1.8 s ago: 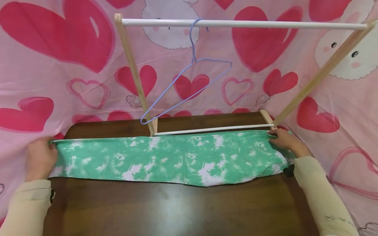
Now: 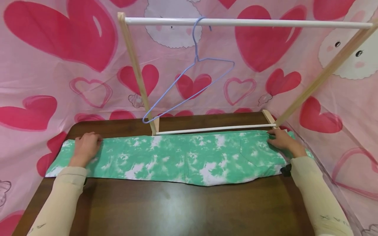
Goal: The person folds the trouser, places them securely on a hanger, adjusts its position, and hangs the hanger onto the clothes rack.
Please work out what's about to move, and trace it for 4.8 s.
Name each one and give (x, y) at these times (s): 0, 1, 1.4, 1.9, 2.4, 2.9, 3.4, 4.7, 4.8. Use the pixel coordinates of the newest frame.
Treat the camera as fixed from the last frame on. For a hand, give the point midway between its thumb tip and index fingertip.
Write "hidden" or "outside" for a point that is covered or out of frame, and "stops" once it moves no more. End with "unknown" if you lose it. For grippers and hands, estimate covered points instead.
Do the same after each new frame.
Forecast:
left hand: (98, 143) (95, 153) (93, 158) (93, 158) (93, 160) (88, 169) stops
right hand: (269, 138) (269, 135) (273, 128) (275, 128) (284, 140) (283, 141) (274, 144) (236, 134) (236, 134)

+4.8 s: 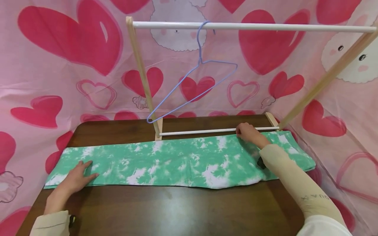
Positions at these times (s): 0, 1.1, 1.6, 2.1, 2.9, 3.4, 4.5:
left hand: (91, 170) (62, 188) (57, 190) unknown
right hand: (238, 137) (211, 167) (210, 169) (200, 178) (215, 170) (232, 170) (247, 174)

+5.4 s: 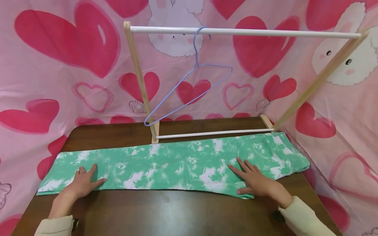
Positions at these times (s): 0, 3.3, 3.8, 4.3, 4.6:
right hand: (232, 179) (232, 179) (232, 177) (223, 170) (213, 160)

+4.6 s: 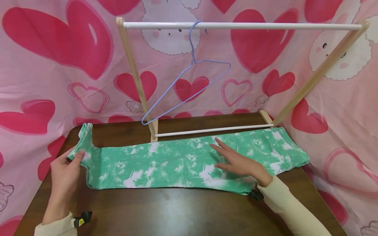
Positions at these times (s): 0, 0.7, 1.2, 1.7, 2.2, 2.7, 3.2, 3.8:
green and white tie-dye trousers: (184, 163) (188, 163) (192, 163) (196, 162) (199, 162) (201, 161) stops
left hand: (77, 149) (94, 150) (105, 153) (126, 159) (143, 168) (144, 177) (138, 171) (136, 171)
right hand: (212, 157) (179, 157) (153, 158) (138, 156) (143, 157) (148, 161) (149, 162) (156, 161)

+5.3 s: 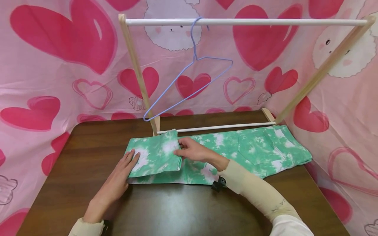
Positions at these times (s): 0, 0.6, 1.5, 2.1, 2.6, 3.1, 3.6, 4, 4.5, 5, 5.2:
green and white tie-dye trousers: (208, 160) (209, 159) (210, 160) (211, 160) (213, 159) (214, 159) (215, 159) (216, 159) (217, 159) stops
left hand: (133, 168) (134, 168) (140, 169) (143, 169) (144, 168) (144, 168) (145, 168) (145, 168) (147, 167) (151, 166) (152, 167)
right hand: (173, 154) (179, 154) (188, 150) (193, 150) (199, 148) (202, 149) (207, 148) (212, 147) (215, 147) (219, 144) (221, 144)

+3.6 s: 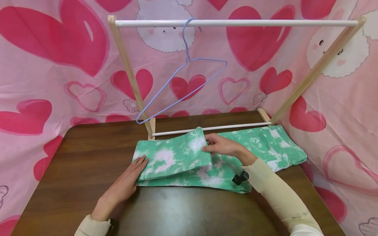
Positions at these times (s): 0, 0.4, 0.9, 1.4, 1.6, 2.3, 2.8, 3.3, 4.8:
green and white tie-dye trousers: (210, 161) (211, 161) (213, 160) (214, 160) (214, 160) (216, 160) (217, 159) stops
left hand: (140, 171) (140, 171) (142, 170) (146, 168) (147, 170) (154, 171) (157, 172) (160, 172) (163, 174)
right hand: (202, 150) (207, 149) (210, 149) (214, 146) (216, 146) (228, 146) (232, 144) (238, 144) (244, 152)

